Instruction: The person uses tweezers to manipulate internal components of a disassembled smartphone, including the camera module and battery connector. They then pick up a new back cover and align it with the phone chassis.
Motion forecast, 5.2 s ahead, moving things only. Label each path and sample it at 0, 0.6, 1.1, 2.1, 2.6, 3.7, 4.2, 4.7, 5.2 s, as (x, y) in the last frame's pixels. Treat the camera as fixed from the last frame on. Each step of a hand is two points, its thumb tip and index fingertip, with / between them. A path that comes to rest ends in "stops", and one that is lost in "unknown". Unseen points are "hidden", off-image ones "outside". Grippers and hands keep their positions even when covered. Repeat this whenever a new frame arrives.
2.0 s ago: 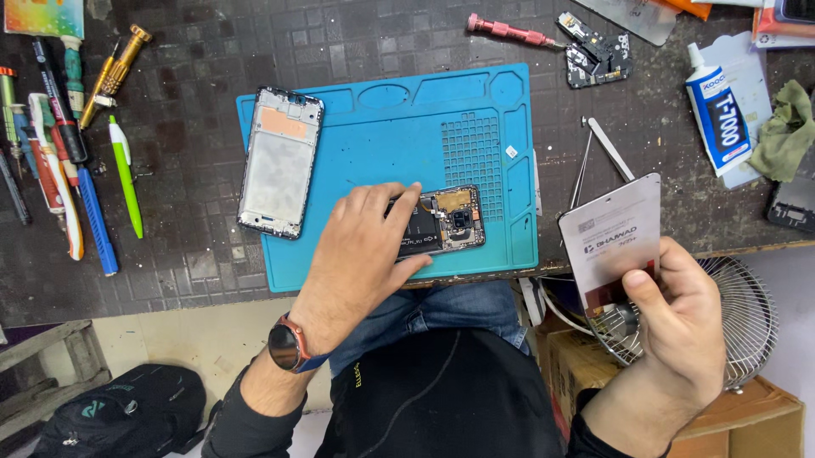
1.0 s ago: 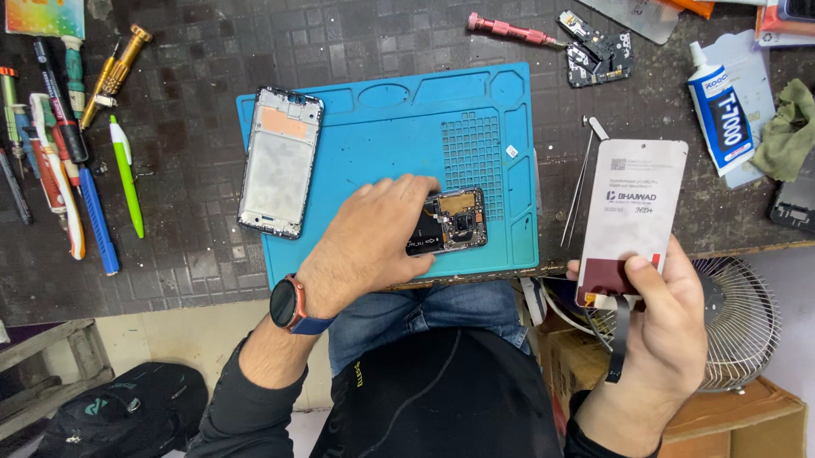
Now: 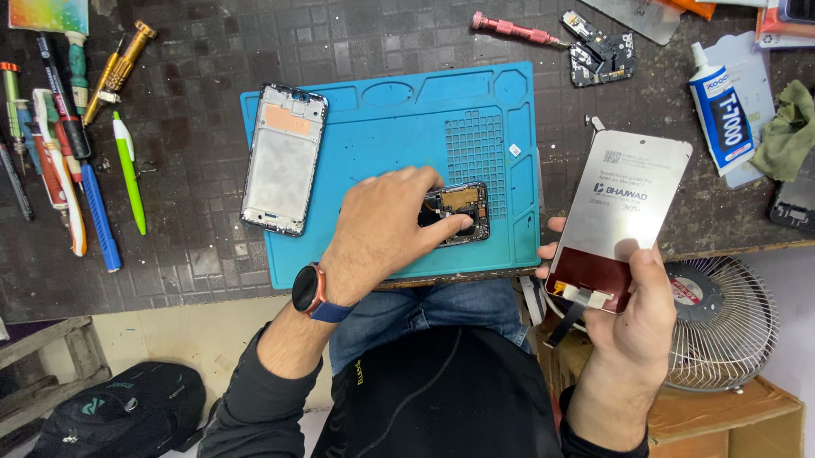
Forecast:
opened smartphone chassis with battery: (420, 221) (436, 185) (419, 155) (361, 135) (368, 139) (428, 171) (440, 179) (450, 188) (453, 192)
replacement display panel with flex cable: (619, 220) (658, 203) (594, 213) (502, 254) (483, 250) (478, 182) (484, 178) (492, 180) hidden
left hand: (469, 224)/(430, 196) (465, 158)/(430, 176) (419, 94)/(428, 129) (324, 68)/(396, 92) (335, 68)/(386, 115) (411, 112)/(461, 133) (423, 166)/(427, 176) (451, 199)/(423, 164) (450, 204)/(410, 149)
right hand: (648, 248)/(596, 199) (691, 242)/(635, 189) (604, 232)/(580, 176) (466, 300)/(494, 210) (459, 298)/(480, 207) (474, 229)/(465, 174) (489, 207)/(460, 171) (485, 204)/(461, 176) (489, 203)/(461, 178)

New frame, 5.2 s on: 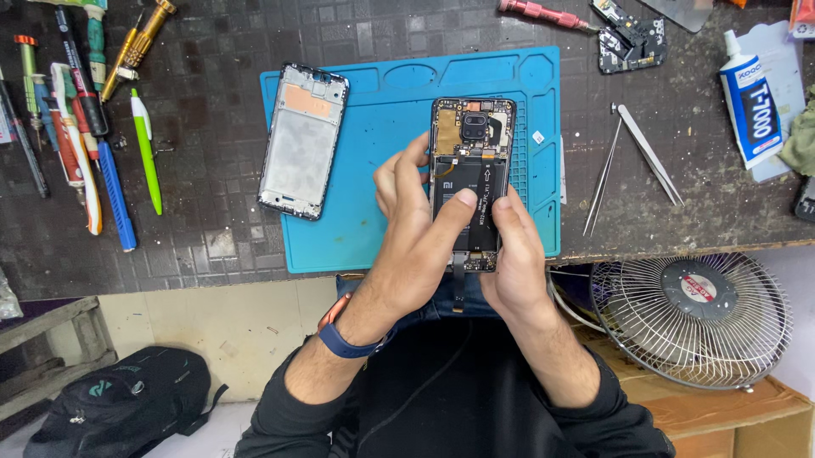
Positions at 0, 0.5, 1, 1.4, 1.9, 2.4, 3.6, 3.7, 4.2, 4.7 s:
opened smartphone chassis with battery: (467, 183) (440, 211) (410, 190) (417, 193) (423, 192) (428, 194) (447, 222) (448, 225) (456, 232) (460, 232)
left hand: (466, 195)/(424, 138) (384, 145)/(475, 140) (327, 131)/(432, 119) (338, 136)/(442, 120) (351, 133)/(449, 117) (363, 139)/(460, 118) (438, 241)/(478, 152) (443, 242)/(482, 161) (460, 249)/(492, 179) (468, 250)/(492, 179)
right hand: (503, 196)/(475, 169) (483, 215)/(449, 194) (452, 311)/(474, 263) (456, 293)/(458, 287) (461, 303)/(475, 302) (458, 268)/(482, 251) (468, 215)/(511, 164) (467, 216)/(510, 160) (459, 220)/(493, 160) (470, 206)/(490, 161)

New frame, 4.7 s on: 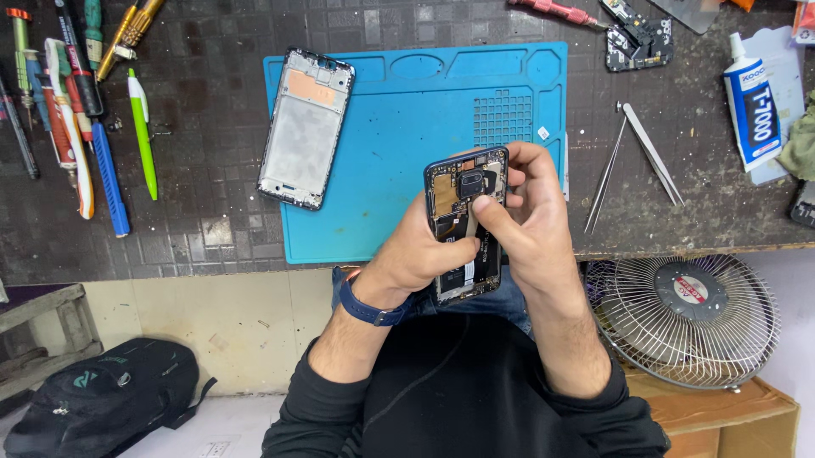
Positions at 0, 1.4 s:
opened smartphone chassis with battery: (466, 225) (471, 253)
left hand: (474, 243)/(500, 173) (478, 262)/(487, 187)
right hand: (477, 200)/(498, 155) (489, 219)/(495, 184)

